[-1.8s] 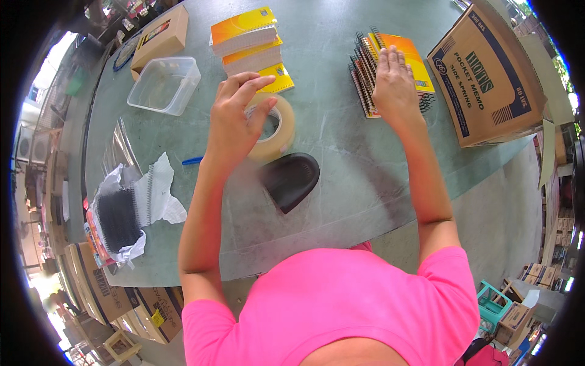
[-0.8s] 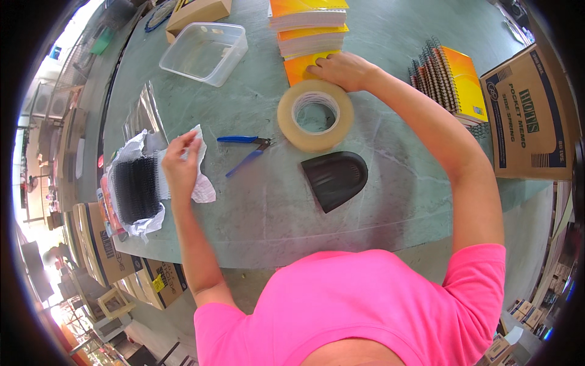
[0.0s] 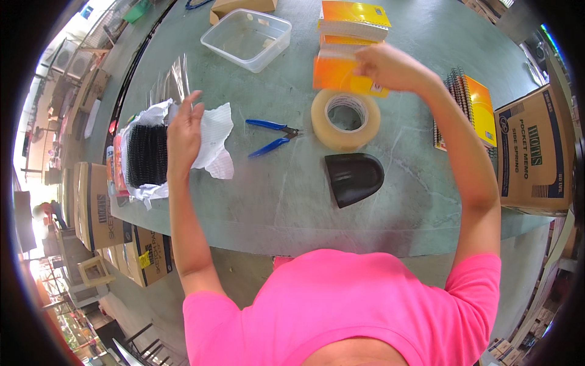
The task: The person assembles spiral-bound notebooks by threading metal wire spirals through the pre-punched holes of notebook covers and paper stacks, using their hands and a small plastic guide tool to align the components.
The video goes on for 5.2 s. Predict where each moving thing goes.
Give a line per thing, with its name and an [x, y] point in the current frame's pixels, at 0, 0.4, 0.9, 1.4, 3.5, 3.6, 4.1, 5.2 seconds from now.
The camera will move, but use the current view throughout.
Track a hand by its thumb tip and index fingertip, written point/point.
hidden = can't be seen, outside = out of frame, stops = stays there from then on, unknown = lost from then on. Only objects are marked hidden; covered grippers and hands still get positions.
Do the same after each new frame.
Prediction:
yellow-orange notebook: [351, 77] [359, 97] [351, 101] [348, 99] [359, 108] [367, 107] [354, 104] [352, 108]
black plastic guide tool: [353, 178] [353, 178] [353, 178] [353, 178] [326, 83] [347, 116] [352, 179] [350, 176]
black wire spiral: [186, 124] [292, 103] [286, 100] [301, 88] [344, 98] [320, 87] [338, 94] [337, 94]
left hand: [199, 111]/[197, 102] [311, 107]/[309, 90] [306, 96]/[301, 100] [304, 97]/[299, 83] [316, 70]/[322, 51] [345, 96]/[352, 81] [363, 160]/[370, 147] [386, 113]/[390, 106]
right hand: [362, 74]/[358, 72] [330, 85]/[326, 79] [331, 98]/[317, 89] [323, 87]/[321, 75] [360, 117]/[355, 103] [361, 115]/[355, 101] [362, 112]/[353, 100] [368, 117]/[374, 123]

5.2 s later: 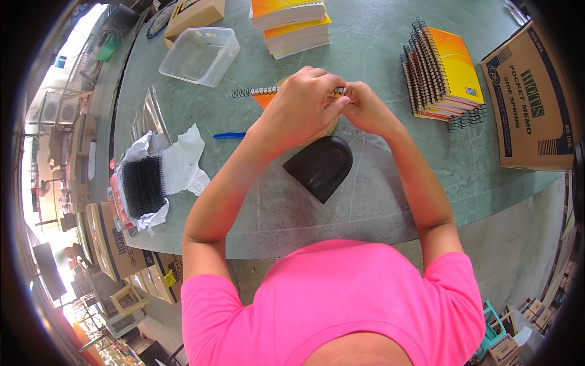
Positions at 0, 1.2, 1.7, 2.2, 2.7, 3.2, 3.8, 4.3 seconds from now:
yellow-orange notebook: [300, 101] [452, 59] stops
yellow-orange notebook: [286, 5] [286, 5] [286, 5] [297, 3] [284, 29] [281, 38] [272, 31] [313, 70]
stack of unbound yellow notebooks: [292, 27] [292, 27] [292, 27] [301, 24] [289, 49] stops
black wire spiral: [285, 91] [470, 66] hidden hidden hidden hidden hidden hidden
bundle of black spirals in white paper: [144, 185] [144, 185] [144, 185] [144, 185] [144, 185] [139, 187] [140, 184] [166, 144]
pile of colorful small packages: [119, 204] [119, 204] [119, 204] [119, 204] [119, 204] [119, 204] [119, 204] [124, 188]
left hand: [336, 97]/[340, 88] [308, 116]/[304, 102] [270, 75]/[267, 70] [251, 27]/[272, 32] [241, 66]/[256, 64] [162, 166]/[156, 166] [153, 168]/[147, 176] [121, 196]/[121, 202]
right hand: [327, 103]/[338, 107] [470, 61]/[471, 51] [393, 30]/[402, 3] [336, 18]/[324, 20] [323, 22]/[326, 16] [277, 60]/[262, 51] [277, 37]/[270, 30] [312, 60]/[306, 52]

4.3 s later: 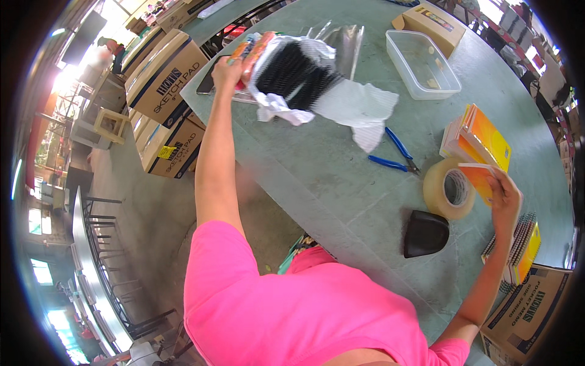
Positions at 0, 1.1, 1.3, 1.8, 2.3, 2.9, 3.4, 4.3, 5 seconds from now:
yellow-orange notebook: [484, 183] [469, 182] [468, 181] [462, 188] [462, 186] [464, 189] [464, 192] [468, 196] [461, 190]
black wire spiral: hidden hidden hidden [352, 109] [385, 203] [425, 153] [430, 153] [435, 151] [431, 144]
black smartphone: [209, 78] [209, 78] [209, 78] [209, 78] [209, 78] [209, 78] [209, 78] [209, 78] [248, 91]
pile of colorful small packages: [250, 57] [281, 67] stops
left hand: [241, 58]/[230, 61] [247, 70]/[239, 66] [274, 49]/[277, 39] [359, 101]/[360, 97] [393, 208]/[399, 197] [438, 170]/[443, 155] [452, 163]/[437, 166] [442, 158]/[439, 151] [250, 75]/[235, 67]
right hand: [492, 180]/[492, 171] [471, 181]/[473, 176] [468, 181]/[469, 175] [462, 179]/[463, 174] [455, 174]/[458, 169] [447, 173]/[454, 171] [443, 171]/[449, 175] [457, 171]/[462, 168] [463, 172]/[464, 165]

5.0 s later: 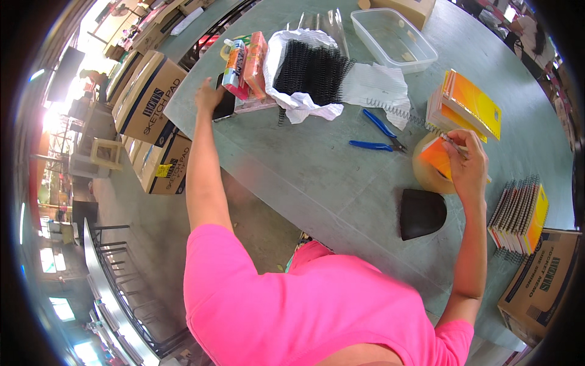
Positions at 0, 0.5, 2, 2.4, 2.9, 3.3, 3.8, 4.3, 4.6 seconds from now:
black plastic guide tool: [421, 213] [421, 213] [421, 213] [421, 220] [424, 189] [452, 143] [453, 147] [400, 217] [400, 217]
black wire spiral: [409, 117] [414, 117] [413, 114] [414, 121] [412, 112] [414, 114] [416, 117] [424, 132] [422, 138]
left hand: [223, 83]/[208, 77] [234, 96]/[220, 89] [399, 173]/[401, 166] [421, 221]/[434, 199] [429, 170]/[451, 153] [443, 149]/[462, 127] [452, 150]/[460, 132] [444, 159]/[450, 151] [441, 157]/[450, 144]
right hand: [449, 141]/[449, 134] [457, 155]/[460, 145] [473, 163]/[473, 154] [473, 166]/[471, 155] [471, 165]/[469, 156] [471, 169]/[470, 159] [471, 169]/[470, 159] [460, 166]/[461, 156] [461, 166]/[461, 156]

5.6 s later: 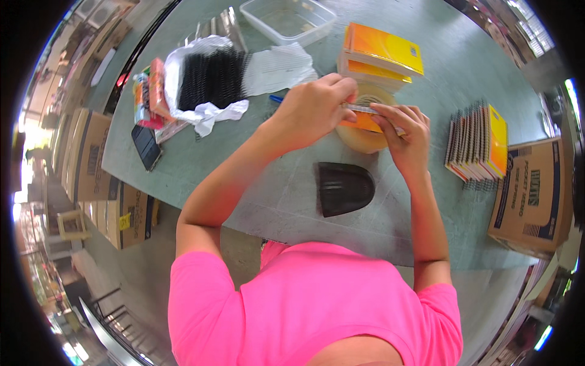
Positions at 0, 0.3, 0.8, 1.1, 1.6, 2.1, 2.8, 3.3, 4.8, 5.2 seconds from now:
yellow-orange notebook: [366, 120] [370, 124] [370, 118] [371, 119] [379, 123] [395, 125] [374, 119] [390, 130] [380, 119] [382, 119]
black plastic guide tool: [345, 188] [345, 188] [347, 191] [339, 93] [355, 104] [375, 136] [369, 167] [352, 185] stops
black wire spiral: [334, 105] [338, 111] [321, 99] [344, 101] [381, 108] [370, 107] [356, 105] hidden [372, 107] [376, 106]
left hand: [356, 107]/[343, 101] [355, 110]/[344, 104] [352, 191]/[358, 175] [344, 122]/[356, 102] [355, 116]/[375, 105] [373, 128]/[391, 115] [378, 144]/[394, 132] [390, 131]/[391, 115] [385, 115]/[387, 96] [381, 114]/[378, 94]
right hand: [376, 118]/[375, 107] [376, 121]/[374, 111] [384, 117]/[380, 108] [390, 119]/[385, 111] [394, 130]/[391, 108] [403, 129]/[400, 117] [400, 132]/[397, 119] [402, 123]/[399, 115] [391, 121]/[392, 111] [397, 117]/[394, 109]

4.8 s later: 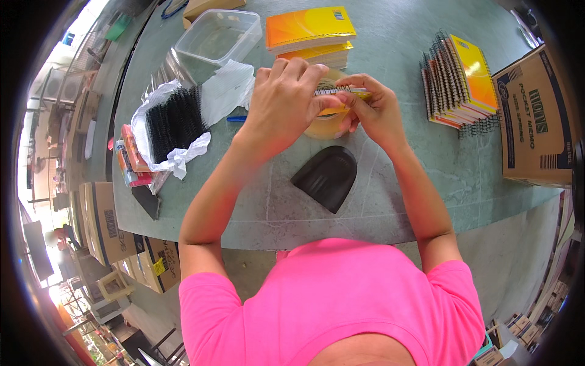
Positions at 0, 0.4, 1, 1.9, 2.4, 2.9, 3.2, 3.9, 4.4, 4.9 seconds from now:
yellow-orange notebook: [324, 101] [327, 99] [329, 99] [321, 98] [332, 103] [510, 59] [479, 77] stops
yellow-orange notebook: [310, 27] [310, 27] [310, 27] [310, 27] [310, 27] [310, 27] [310, 27] [311, 24] [341, 86] [347, 101]
black wire spiral: [311, 92] [316, 89] [317, 88] [313, 86] [324, 90] [505, 61] [459, 56] [455, 62] [463, 69] [463, 69]
left hand: [326, 95]/[321, 75] [322, 96]/[313, 77] [334, 95]/[321, 80] [366, 98]/[363, 88] [340, 98]/[345, 82] [325, 65]/[323, 29] [328, 87]/[330, 62] [306, 44]/[304, 31] [319, 80]/[327, 65] [330, 115]/[331, 101]
right hand: [338, 97]/[336, 87] [342, 91]/[337, 83] [350, 96]/[343, 87] [361, 100]/[352, 101] [358, 107]/[362, 99] [483, 67]/[494, 42] [449, 79]/[461, 60] [447, 82]/[461, 58] [358, 83]/[362, 60] [346, 110]/[347, 96]

